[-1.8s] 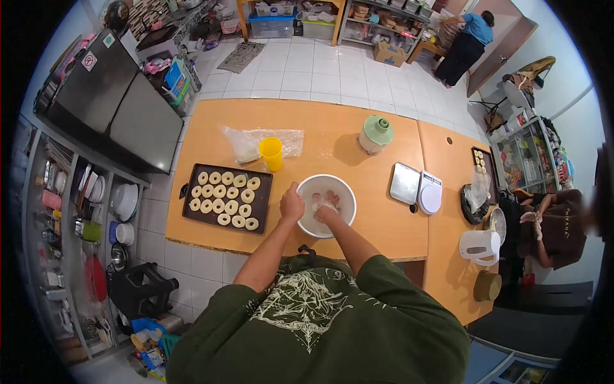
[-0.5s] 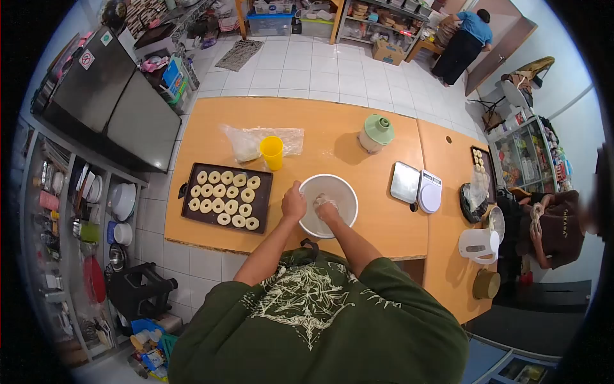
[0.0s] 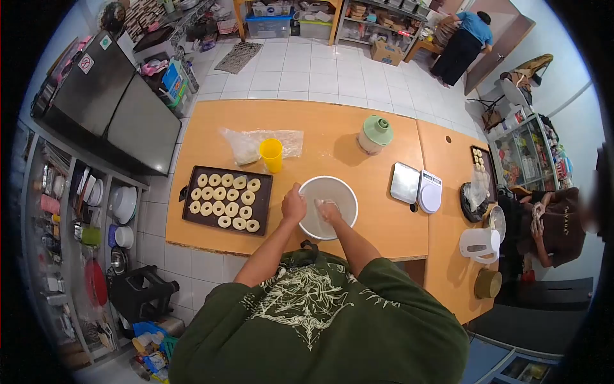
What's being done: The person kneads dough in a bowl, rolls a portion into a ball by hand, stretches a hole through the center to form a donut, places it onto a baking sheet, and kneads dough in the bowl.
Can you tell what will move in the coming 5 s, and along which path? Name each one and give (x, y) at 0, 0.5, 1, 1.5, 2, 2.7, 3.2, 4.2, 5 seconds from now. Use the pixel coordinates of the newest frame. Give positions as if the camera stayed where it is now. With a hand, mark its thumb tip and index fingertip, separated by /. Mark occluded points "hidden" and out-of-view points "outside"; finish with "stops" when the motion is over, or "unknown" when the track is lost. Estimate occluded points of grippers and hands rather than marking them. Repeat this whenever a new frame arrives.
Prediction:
right hand: (315, 197)/(319, 202) (311, 210)/(315, 198) (315, 215)/(319, 207) (317, 209)/(320, 192) (315, 206)/(324, 203) (316, 206)/(322, 201) (315, 207)/(318, 197) (316, 207)/(319, 200) (319, 212)/(322, 199)

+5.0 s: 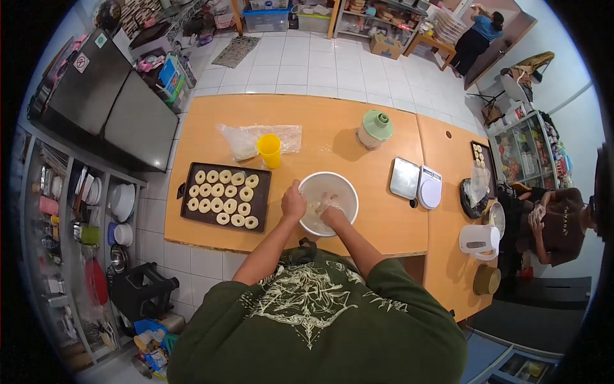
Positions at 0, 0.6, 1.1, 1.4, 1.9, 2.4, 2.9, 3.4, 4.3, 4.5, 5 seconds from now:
lump of pale dough: (324, 207) (313, 199) (319, 199) (320, 198) (324, 198) (316, 218) (318, 202) (319, 204) (316, 199) (323, 193) (309, 212)
left hand: (301, 191)/(299, 184) (301, 191)/(299, 184) (301, 190)/(299, 183) (303, 189)/(300, 183) (303, 180)/(298, 187) (303, 180)/(298, 187) (305, 179)/(300, 184) stops
right hand: (318, 208)/(321, 195) (301, 204)/(305, 190) (310, 196)/(314, 188) (308, 197)/(316, 184) (318, 198)/(321, 190) (314, 220)/(315, 214) (312, 199)/(319, 196) (314, 206)/(313, 199) (309, 202)/(314, 194) (314, 194)/(317, 182) (327, 220)/(326, 215)

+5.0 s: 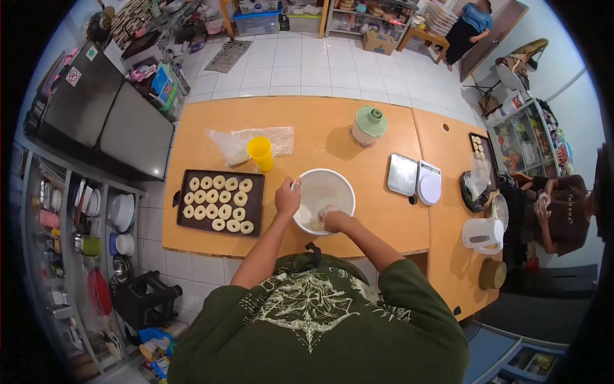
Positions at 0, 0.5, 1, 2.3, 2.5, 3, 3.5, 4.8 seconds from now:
lump of pale dough: (304, 214) (312, 214) (321, 205) (319, 196) (321, 194) (321, 204) (311, 221) (316, 207)
right hand: (323, 221)/(321, 216) (308, 213)/(309, 211) (314, 203)/(315, 196) (313, 187)/(317, 185) (315, 191)/(315, 185) (314, 209)/(313, 193) (323, 224)/(323, 219) (319, 214)/(320, 203)

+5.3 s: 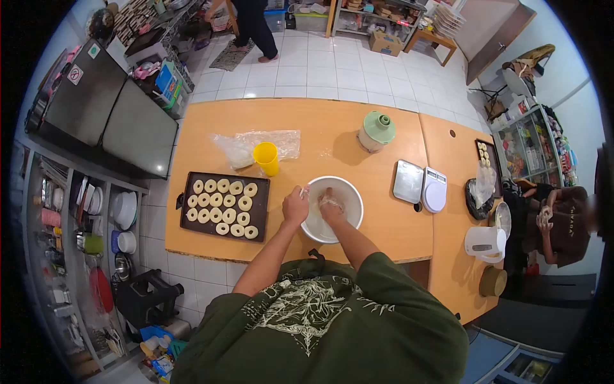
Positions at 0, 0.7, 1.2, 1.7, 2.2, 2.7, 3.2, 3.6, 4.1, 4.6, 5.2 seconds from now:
left hand: (308, 186)/(301, 194) (309, 185)/(299, 189) (328, 190)/(323, 194) (314, 187)/(319, 195) (322, 188)/(331, 193) (325, 190)/(336, 197) (322, 181)/(326, 192) (314, 181)/(320, 191) (326, 180)/(335, 184) (328, 191)/(338, 200) (321, 185)/(332, 196)
right hand: (320, 196)/(329, 189) (317, 207)/(323, 196) (332, 193)/(332, 193) (349, 192)/(346, 201) (351, 184)/(341, 188) (341, 190)/(339, 190) (342, 189)/(340, 191) (351, 190)/(349, 190) (359, 186)/(340, 185) (349, 190)/(346, 191) (341, 192)/(337, 194)

